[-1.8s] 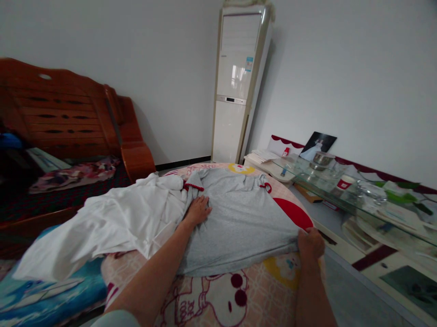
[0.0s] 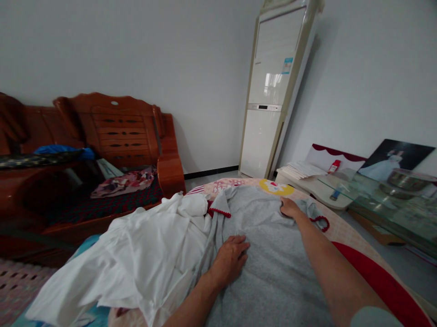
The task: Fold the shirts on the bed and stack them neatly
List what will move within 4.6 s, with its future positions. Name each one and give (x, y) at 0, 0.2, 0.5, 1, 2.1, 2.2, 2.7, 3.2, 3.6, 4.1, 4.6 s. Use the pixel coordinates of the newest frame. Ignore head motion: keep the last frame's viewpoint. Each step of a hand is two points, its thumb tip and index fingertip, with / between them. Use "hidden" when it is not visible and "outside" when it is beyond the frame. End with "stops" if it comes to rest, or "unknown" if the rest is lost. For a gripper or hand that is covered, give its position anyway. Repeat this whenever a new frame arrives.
gray polo shirt with red trim: (272, 257) (272, 258) (271, 258) (268, 258) (276, 262) (278, 263) (276, 267) (276, 266) (270, 268) (268, 271) (265, 264)
left hand: (245, 257)/(251, 247) (245, 257)/(252, 247) (245, 256)/(252, 246) (252, 270)/(259, 249) (252, 268)/(259, 249) (252, 267)/(259, 248) (253, 262)/(258, 246) (250, 269)/(255, 251) (204, 253)/(210, 245) (204, 257)/(204, 253) (225, 272)/(226, 265)

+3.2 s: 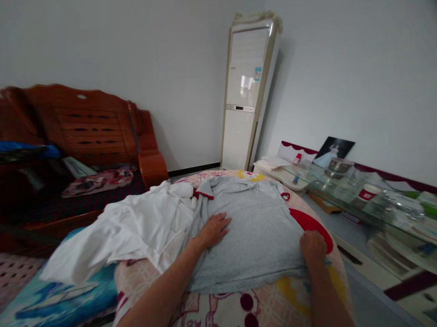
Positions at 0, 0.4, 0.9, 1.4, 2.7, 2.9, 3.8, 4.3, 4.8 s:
gray polo shirt with red trim: (248, 232) (242, 227) (239, 229) (239, 230) (236, 226) (238, 229) (243, 226) stops
left hand: (227, 231)/(231, 220) (191, 221)/(195, 217) (190, 224)/(191, 224) (207, 227)/(208, 225) (257, 277)/(262, 278) (255, 272)/(258, 276) (253, 271)/(257, 274) (256, 282)/(260, 278) (259, 287)/(261, 287)
right hand: (307, 235)/(306, 238) (306, 237)/(306, 239) (315, 244)/(313, 246) (312, 243)/(312, 244) (322, 243)/(317, 242) (328, 247)/(319, 243) (279, 264)/(276, 268) (276, 280)/(272, 283) (284, 283)/(279, 286)

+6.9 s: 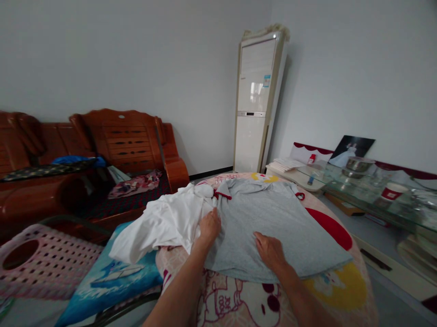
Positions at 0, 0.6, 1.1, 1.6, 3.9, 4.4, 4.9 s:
left hand: (217, 218)/(215, 211) (212, 222)/(211, 222) (217, 226)/(214, 227) (246, 235)/(249, 238) unknown
right hand: (257, 241)/(254, 235) (238, 255)/(237, 247) (230, 270)/(229, 258) (248, 237)/(245, 242) (249, 241)/(249, 248) (250, 241)/(253, 249) (250, 237)/(251, 247)

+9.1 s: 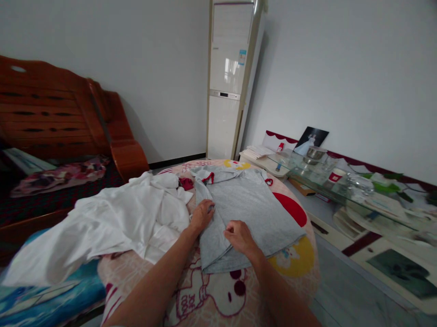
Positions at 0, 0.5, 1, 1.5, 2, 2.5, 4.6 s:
left hand: (212, 211)/(215, 206) (211, 205)/(209, 200) (182, 205)/(181, 194) (181, 211)/(182, 209) (176, 222)/(182, 209) (179, 223)/(182, 212) (181, 196)/(180, 195)
right hand: (227, 233)/(227, 237) (222, 238)/(216, 233) (185, 257)/(175, 249) (208, 249)/(206, 251) (211, 247)/(207, 250) (223, 240)/(221, 242) (213, 247)/(211, 253)

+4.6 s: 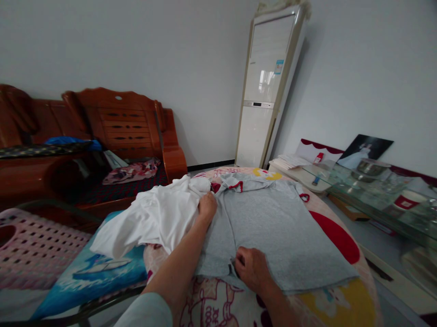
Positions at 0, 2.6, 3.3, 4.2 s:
gray polo shirt with red trim: (268, 227) (258, 230) (265, 222) (265, 226)
left hand: (212, 199)/(211, 198) (212, 210)/(219, 204) (214, 209)/(221, 207) (227, 228)/(229, 217)
right hand: (239, 259)/(237, 264) (282, 201)/(280, 200) (244, 269)/(237, 273) (244, 289)/(233, 283)

